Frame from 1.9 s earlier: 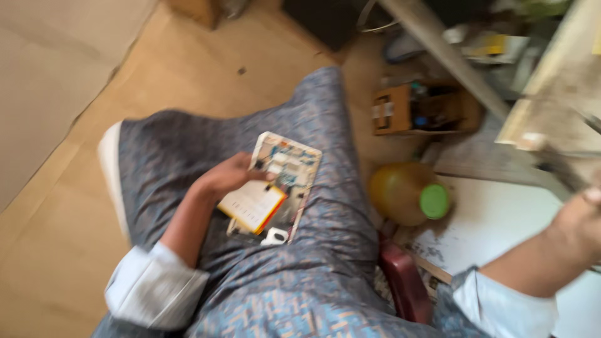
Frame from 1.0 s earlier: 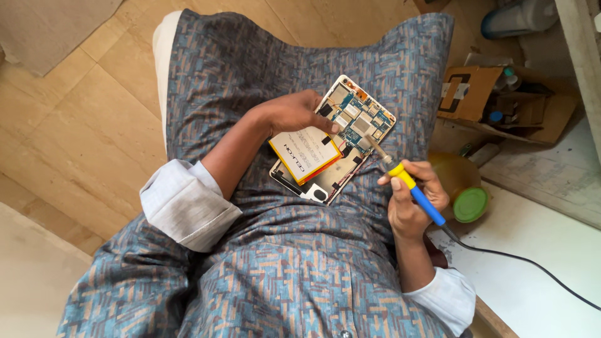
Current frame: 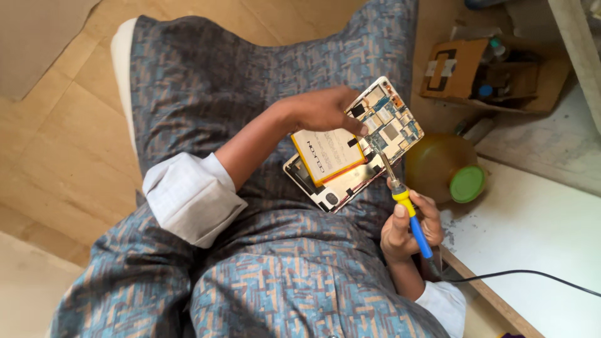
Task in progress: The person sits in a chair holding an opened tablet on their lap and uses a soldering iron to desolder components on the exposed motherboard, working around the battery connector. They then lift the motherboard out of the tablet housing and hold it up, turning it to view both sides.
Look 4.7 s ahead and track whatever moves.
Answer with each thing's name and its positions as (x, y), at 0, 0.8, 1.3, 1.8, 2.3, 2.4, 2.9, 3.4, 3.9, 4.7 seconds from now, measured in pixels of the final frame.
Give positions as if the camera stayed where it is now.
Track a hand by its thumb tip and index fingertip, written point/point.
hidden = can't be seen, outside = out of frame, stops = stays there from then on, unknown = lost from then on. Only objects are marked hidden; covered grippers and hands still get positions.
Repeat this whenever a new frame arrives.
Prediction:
blue and yellow soldering iron: (404, 200) (406, 175) (389, 205) stops
left hand: (367, 137)/(372, 127) (364, 133)/(358, 84) (362, 149)/(360, 73) (360, 153)/(363, 77) (361, 153)/(364, 79) (362, 154)/(363, 79) (364, 153)/(365, 79) (364, 154)/(366, 78) (364, 154)/(367, 77) (368, 160)/(367, 79)
right hand: (403, 208)/(412, 194) (393, 190)/(405, 166) (387, 210)/(396, 192) (387, 208)/(396, 188) stops

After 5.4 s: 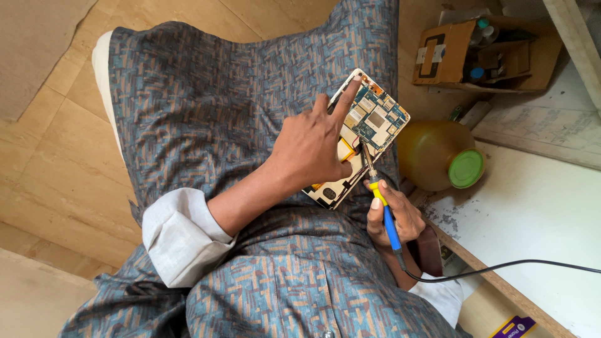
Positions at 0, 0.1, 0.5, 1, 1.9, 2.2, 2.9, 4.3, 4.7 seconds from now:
left hand: (343, 167)/(349, 74) (344, 167)/(350, 73) (347, 168)/(352, 74) (348, 167)/(351, 76) (345, 166)/(364, 91) stops

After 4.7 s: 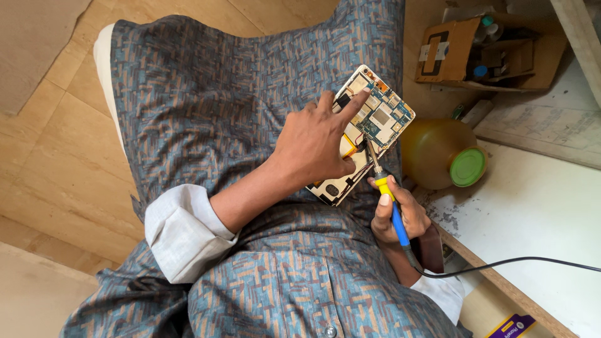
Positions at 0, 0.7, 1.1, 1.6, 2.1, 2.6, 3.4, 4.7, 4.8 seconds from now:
left hand: (348, 163)/(363, 86) (348, 162)/(364, 85) (348, 161)/(362, 87) (346, 162)/(361, 84) (346, 163)/(357, 80) (346, 164)/(356, 76) (346, 165)/(356, 78) (345, 163)/(358, 84) (345, 163)/(358, 84)

